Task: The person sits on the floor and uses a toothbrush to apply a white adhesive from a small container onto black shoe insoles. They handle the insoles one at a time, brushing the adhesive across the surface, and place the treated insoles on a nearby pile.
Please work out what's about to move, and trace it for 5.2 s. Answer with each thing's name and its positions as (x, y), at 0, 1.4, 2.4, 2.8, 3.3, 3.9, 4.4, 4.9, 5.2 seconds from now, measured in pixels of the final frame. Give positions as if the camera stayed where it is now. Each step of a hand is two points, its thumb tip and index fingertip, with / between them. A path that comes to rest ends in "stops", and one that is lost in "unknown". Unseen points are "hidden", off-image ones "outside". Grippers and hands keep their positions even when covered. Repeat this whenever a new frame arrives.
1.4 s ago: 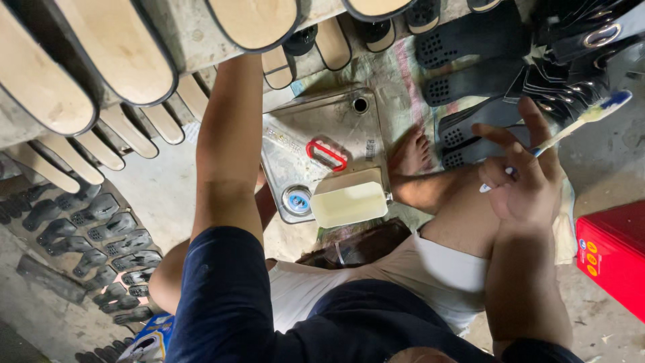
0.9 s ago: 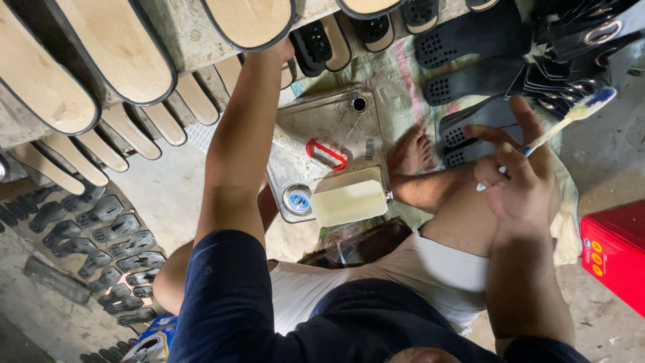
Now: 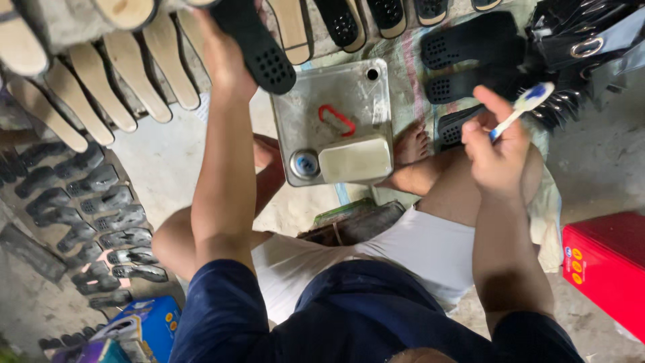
white and blue toothbrush: (514, 115) (306, 295) (311, 283) (306, 281) (314, 257) (326, 229) (317, 224) stops
black insole with perforated heel: (247, 35) (217, 264) (220, 255) (220, 258) (235, 244) (237, 209) (223, 201) stops
left hand: (200, 13)/(243, 2) (187, 324)/(219, 235) (168, 239)/(173, 229) (140, 240)/(169, 245) (143, 216)/(159, 211) (131, 150)/(147, 153) (131, 140)/(145, 143) (126, 137)/(138, 137) (119, 132)/(130, 129)
right hand: (467, 127)/(478, 95) (296, 307)/(299, 242) (290, 296)/(283, 261) (291, 293)/(283, 259) (305, 280)/(301, 246) (316, 256)/(307, 233) (310, 251)/(301, 229) stops

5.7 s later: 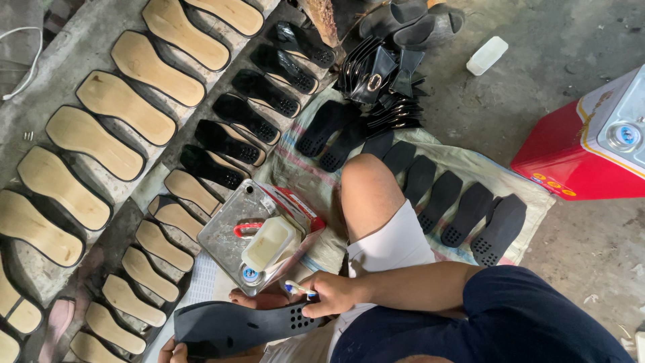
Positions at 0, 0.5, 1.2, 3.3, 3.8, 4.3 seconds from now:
white and blue toothbrush: (301, 289) (302, 287) (294, 300) hidden hidden (278, 312)
black insole with perforated heel: (245, 326) (249, 323) (234, 333) hidden hidden hidden

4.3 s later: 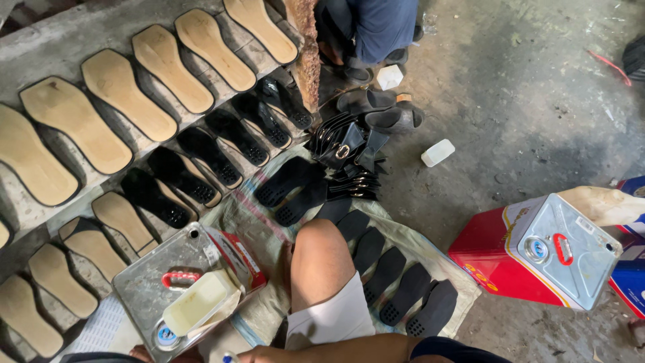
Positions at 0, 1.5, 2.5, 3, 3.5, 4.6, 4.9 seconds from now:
white and blue toothbrush: (232, 358) (266, 346) (244, 279) (215, 332) outside (224, 336) outside
left hand: outside/(171, 331) outside/(170, 352) outside outside/(175, 362) outside/(185, 355) outside/(205, 354) outside
right hand: outside outside/(242, 347) (249, 274)/(242, 273) (226, 329)/(216, 322) (213, 362)/outside (235, 326)/(220, 324) outside

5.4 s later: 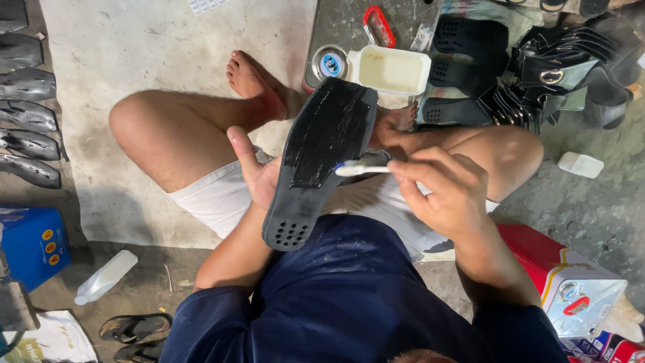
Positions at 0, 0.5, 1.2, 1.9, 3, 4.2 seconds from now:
white and blue toothbrush: (381, 169) (426, 104) (381, 156) (426, 126) (350, 199) (401, 76)
black insole with perforated heel: (319, 161) (328, 166) (314, 156) (308, 136) (335, 138) (302, 123)
left hand: (231, 139)/(325, 136) (235, 141)/(332, 150) (252, 131)/(321, 121) (223, 132)/(310, 109) (244, 140)/(322, 98) (221, 132)/(295, 100)
right hand: (407, 158)/(404, 149) (435, 123)/(437, 111) (396, 150)/(394, 143) (431, 138)/(427, 128) (365, 196)/(361, 190) (415, 88)/(413, 85)

